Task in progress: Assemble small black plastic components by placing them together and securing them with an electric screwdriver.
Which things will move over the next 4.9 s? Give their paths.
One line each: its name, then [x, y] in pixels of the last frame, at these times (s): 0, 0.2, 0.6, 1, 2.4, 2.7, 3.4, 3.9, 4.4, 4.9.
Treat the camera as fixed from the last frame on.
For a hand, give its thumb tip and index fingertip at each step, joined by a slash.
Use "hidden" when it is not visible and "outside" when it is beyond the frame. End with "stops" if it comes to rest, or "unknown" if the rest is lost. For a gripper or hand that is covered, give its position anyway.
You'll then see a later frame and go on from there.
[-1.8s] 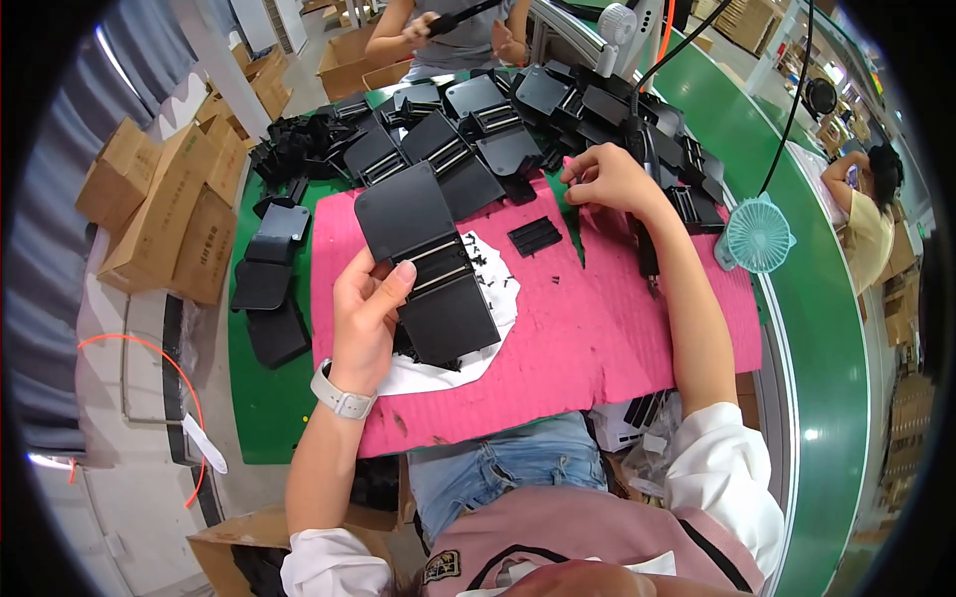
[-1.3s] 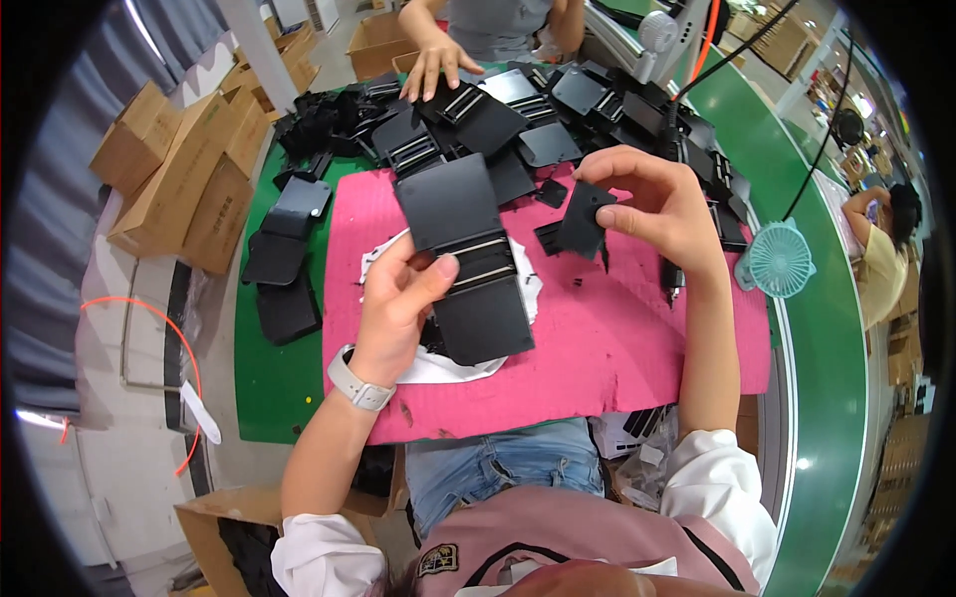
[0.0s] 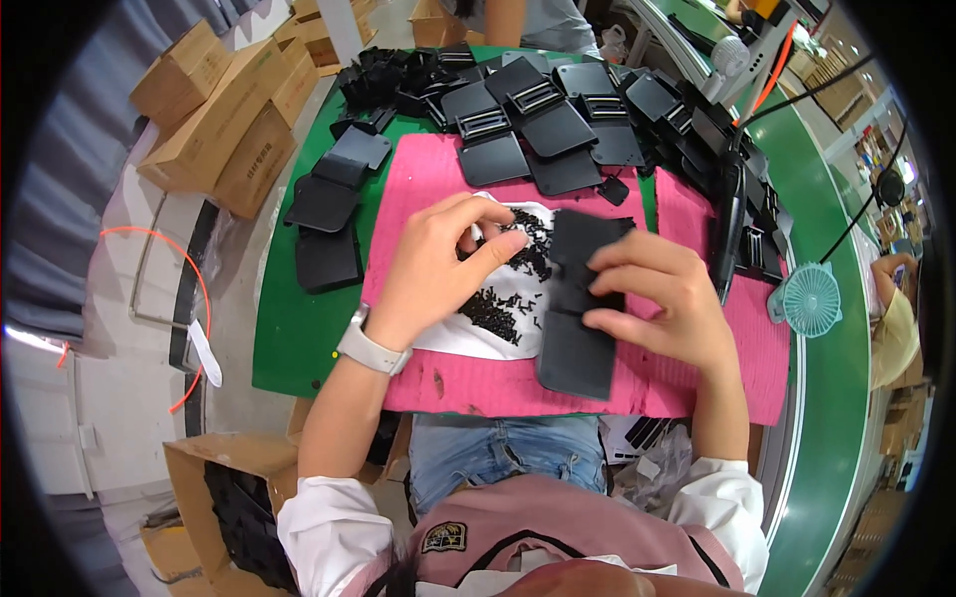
black hinged plastic stand: [583, 303] [593, 328] [595, 330] [595, 330] [595, 330] [595, 330] [598, 325] [598, 327] [603, 328] [606, 331]
small black plastic cover: [583, 290] [598, 322] [599, 322] [599, 322] hidden hidden [615, 321] [613, 323] [618, 325] [623, 328]
black electric screwdriver: [729, 221] [729, 221] [729, 221] [726, 231] [781, 306] [761, 283] [787, 274] [776, 287] [776, 288] [784, 286]
left hand: [517, 241]/[506, 224] [479, 259]/[475, 238] [486, 240]/[478, 235] [481, 230]/[476, 228] [587, 319]/[582, 306] [583, 326]/[577, 314] [587, 304]/[556, 258] [584, 311]/[559, 279] [583, 309]/[553, 286] [479, 236]/[466, 219]
right hand: [601, 321]/[612, 290] [611, 344]/[617, 318] [745, 234]/[768, 219] [718, 212]/[734, 209] [806, 353]/[780, 261] [781, 296]/[734, 225] [819, 276]/[764, 218] [754, 310]/[729, 252] [745, 318]/[720, 257] [850, 304]/[803, 246]

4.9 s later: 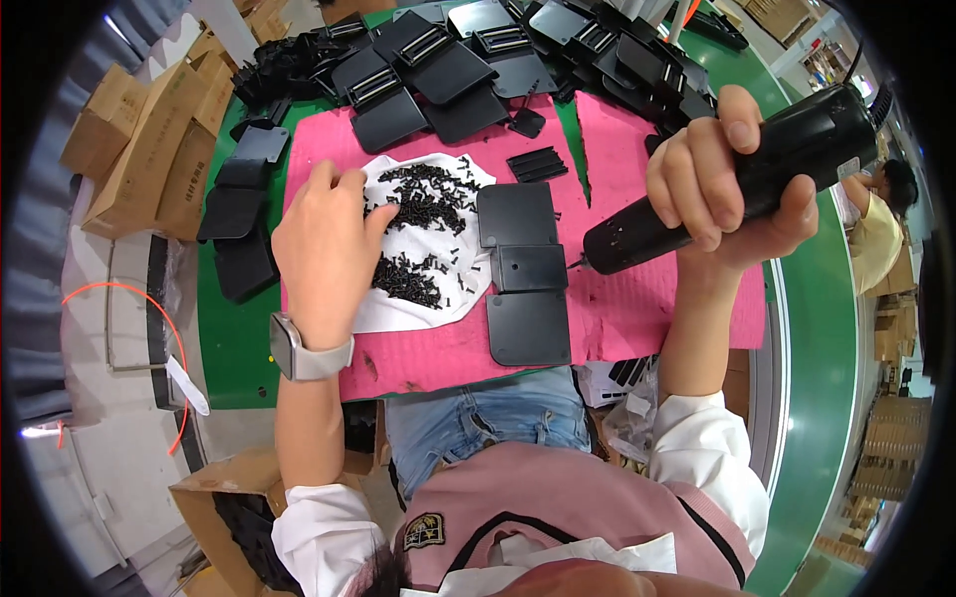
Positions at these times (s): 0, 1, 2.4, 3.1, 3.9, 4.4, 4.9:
black hinged plastic stand: [523, 275] [523, 275] [524, 290] [537, 289] hidden hidden hidden
black hinged plastic stand: [500, 42] [500, 42] [500, 42] [500, 42] [500, 42] [511, 50] [473, 95]
small black plastic cover: [532, 269] [532, 269] hidden [550, 290] hidden hidden hidden
black electric screwdriver: [732, 182] [725, 211] [638, 163] [767, 188] [669, 125] [688, 144] [688, 144]
left hand: [384, 202]/[366, 189] [519, 265]/[519, 248] [502, 263]/[487, 245] [528, 274]/[509, 232] [175, 544]/[185, 550] [148, 361]/[147, 353] [426, 88]/[448, 86]
right hand: [829, 204]/[752, 134] [840, 228]/[796, 148] [557, 244]/[543, 179] [811, 201]/[744, 129] [648, 129]/[674, 93] [523, 61]/[537, 66] [532, 104]/[507, 96]

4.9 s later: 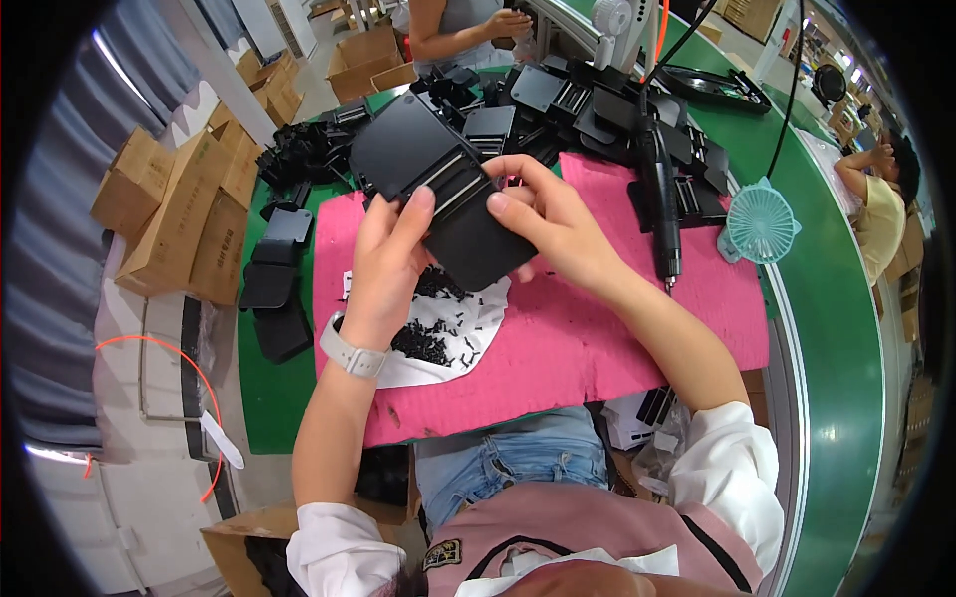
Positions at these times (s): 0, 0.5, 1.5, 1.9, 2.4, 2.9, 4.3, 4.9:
black hinged plastic stand: [444, 191] [447, 233] [496, 273] [522, 306] stops
small black plastic cover: [524, 234] [520, 239] [500, 260] [529, 299] stops
black electric screwdriver: [659, 194] [659, 194] [659, 194] [659, 194] [661, 192] [671, 180] [648, 197] [629, 189]
left hand: [413, 184]/[435, 174] [425, 227]/[437, 205] [438, 259]/[430, 251] [419, 289]/[413, 278] [406, 275]/[399, 272] [500, 293]/[502, 289] [515, 313]/[511, 305] [516, 316]/[510, 306]
right hand: [501, 183]/[484, 176] [539, 250]/[504, 226] [537, 288]/[537, 260] [563, 308]/[558, 285] [643, 188]/[671, 177] [703, 176]/[637, 101] [641, 174]/[605, 156] [590, 205]/[572, 186]

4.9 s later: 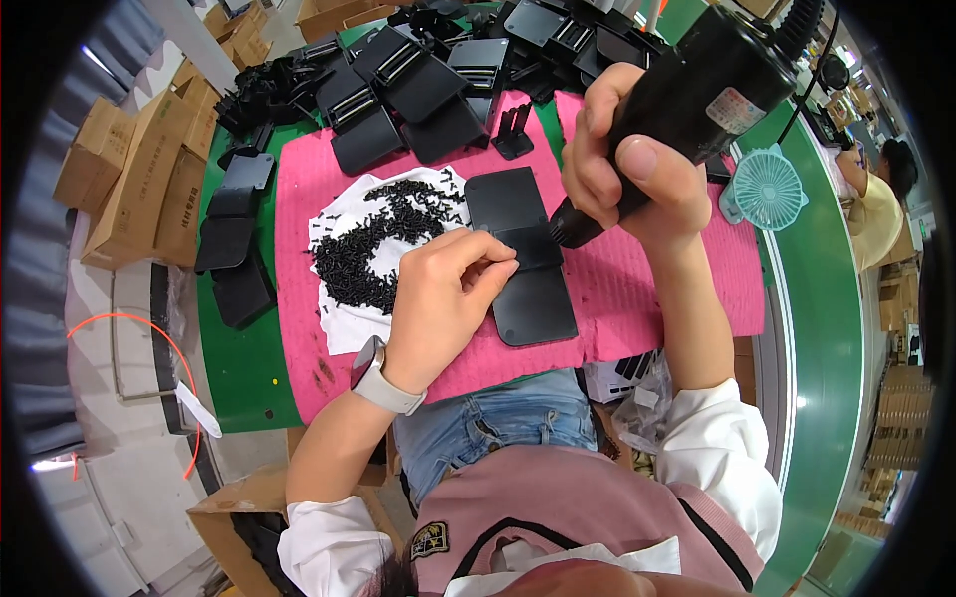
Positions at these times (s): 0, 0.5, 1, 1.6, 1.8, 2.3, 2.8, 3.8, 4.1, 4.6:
black hinged plastic stand: [475, 78] [475, 78] [475, 78] [475, 78] [475, 78] [475, 78] [475, 78] [475, 78] [445, 68] [396, 55]
black electric screwdriver: [672, 131] [706, 162] [685, 178] [656, 150] [628, 138] [590, 123] [586, 119] [664, 119] stops
left hand: [508, 268]/[501, 256] [511, 254]/[498, 256] [516, 265]/[503, 255] [520, 286]/[484, 221] [522, 285]/[484, 224] [522, 285]/[482, 231] [523, 284]/[485, 231] [205, 566]/[205, 567] [228, 568]/[229, 562] [221, 269]/[222, 245]
right hand: [629, 143]/[597, 120] [785, 132]/[711, 82] [772, 142]/[713, 99] [644, 135]/[581, 99] [572, 144]/[547, 118] [507, 160]/[510, 135] [522, 165]/[518, 149] [649, 134]/[667, 102] [439, 75]/[468, 59] [416, 66]/[441, 56]

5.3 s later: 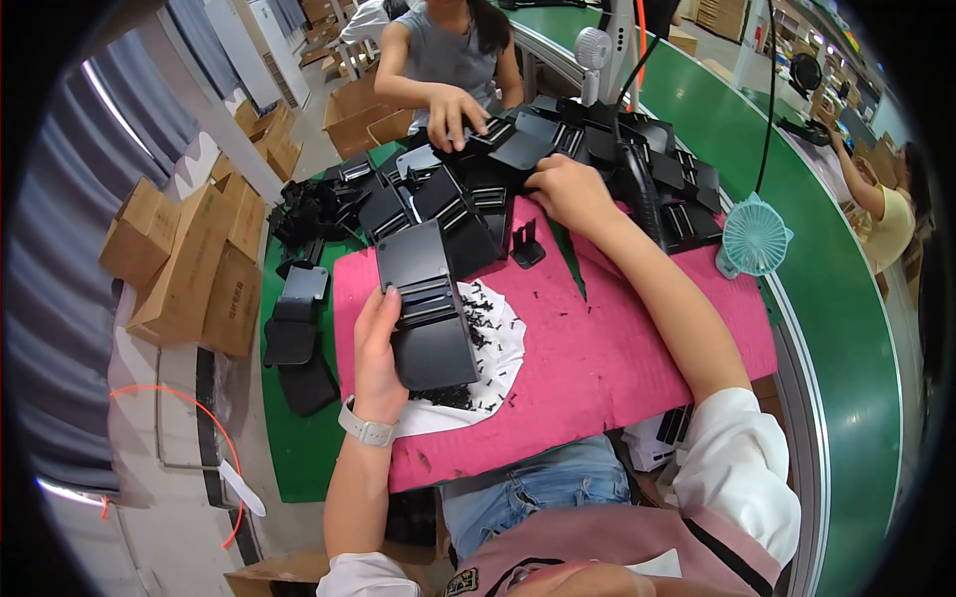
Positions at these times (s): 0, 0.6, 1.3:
black hinged plastic stand: [426, 304] [462, 324] [465, 325]
left hand: [390, 291]/[410, 275] [443, 309]/[452, 282] [446, 311]/[455, 288]
right hand: [539, 195]/[535, 189] [533, 297]/[514, 282] [512, 332]/[502, 304]

